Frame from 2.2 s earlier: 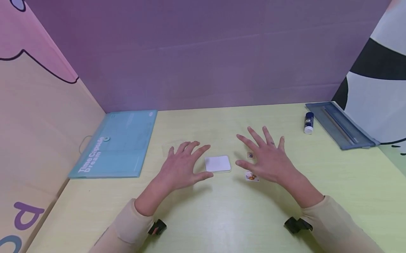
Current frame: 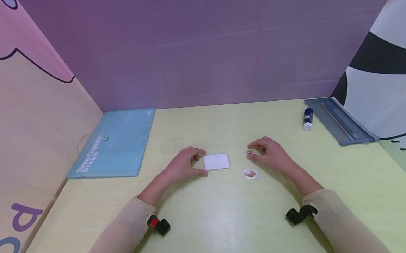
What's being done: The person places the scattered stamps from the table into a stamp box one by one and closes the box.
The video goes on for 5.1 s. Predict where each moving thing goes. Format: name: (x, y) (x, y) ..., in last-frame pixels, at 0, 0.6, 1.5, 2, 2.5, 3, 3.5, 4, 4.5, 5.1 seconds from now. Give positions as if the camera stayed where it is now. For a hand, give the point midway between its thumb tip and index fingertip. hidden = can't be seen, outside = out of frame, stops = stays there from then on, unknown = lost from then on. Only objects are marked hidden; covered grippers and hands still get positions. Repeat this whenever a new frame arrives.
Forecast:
small tan stamp: (250, 153) (250, 153) (250, 152) (250, 152) (251, 152) (250, 152) (245, 152) (240, 154) (236, 155) (232, 155)
right hand: (254, 151) (254, 152) (255, 152) (256, 150) (256, 149) (256, 148) (251, 149) (246, 150) (242, 152) (239, 152)

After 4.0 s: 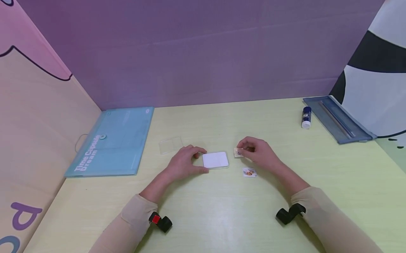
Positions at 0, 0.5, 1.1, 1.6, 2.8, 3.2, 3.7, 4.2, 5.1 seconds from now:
small tan stamp: (239, 153) (234, 153) (230, 154) (226, 155) (222, 157) stops
right hand: (245, 149) (241, 150) (237, 151) (234, 151) (229, 154) (228, 155) (231, 150) (236, 150) (248, 158)

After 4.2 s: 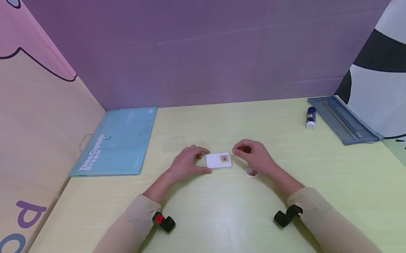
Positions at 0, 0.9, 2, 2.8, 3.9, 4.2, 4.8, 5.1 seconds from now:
white stamp with orange picture: (253, 173) (253, 173) (253, 173) (253, 173) (252, 172) (252, 171) (250, 169) (249, 164)
right hand: (240, 151) (251, 158) (258, 168) (258, 172) (258, 169) (258, 167) (257, 164) (255, 161)

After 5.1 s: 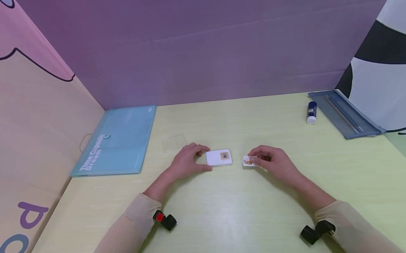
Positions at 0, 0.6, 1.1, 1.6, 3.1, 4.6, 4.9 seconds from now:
white stamp with orange picture: (250, 161) (242, 158) (237, 156) (231, 155) (218, 156) (214, 157) (214, 158)
right hand: (256, 158) (248, 154) (243, 152) (237, 151) (225, 151) (221, 153) (221, 152)

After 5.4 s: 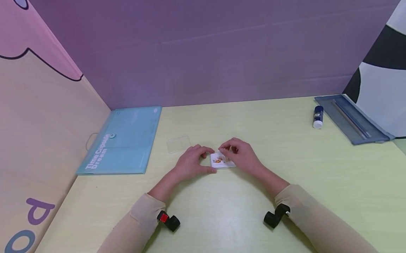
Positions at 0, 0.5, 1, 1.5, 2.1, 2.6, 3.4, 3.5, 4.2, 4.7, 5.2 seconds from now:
left hand: (222, 161) (222, 160) (217, 152) (209, 146) (196, 140) (190, 138) (181, 140) (180, 141) (180, 146) stops
right hand: (227, 149) (228, 147) (225, 145) (216, 142) (205, 142) (200, 141) (198, 140) (198, 140) (196, 142) stops

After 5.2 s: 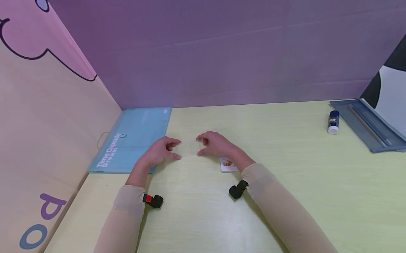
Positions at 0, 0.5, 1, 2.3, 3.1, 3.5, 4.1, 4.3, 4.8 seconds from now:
clear plastic box lid: (189, 148) (191, 149) (196, 150) (214, 152) (223, 157) (227, 159) (231, 160) stops
left hand: (190, 148) (192, 148) (196, 147) (212, 153) (221, 157) (224, 159) (229, 160) stops
right hand: (205, 146) (207, 146) (212, 145) (230, 151) (239, 156) (243, 158) (248, 160) stops

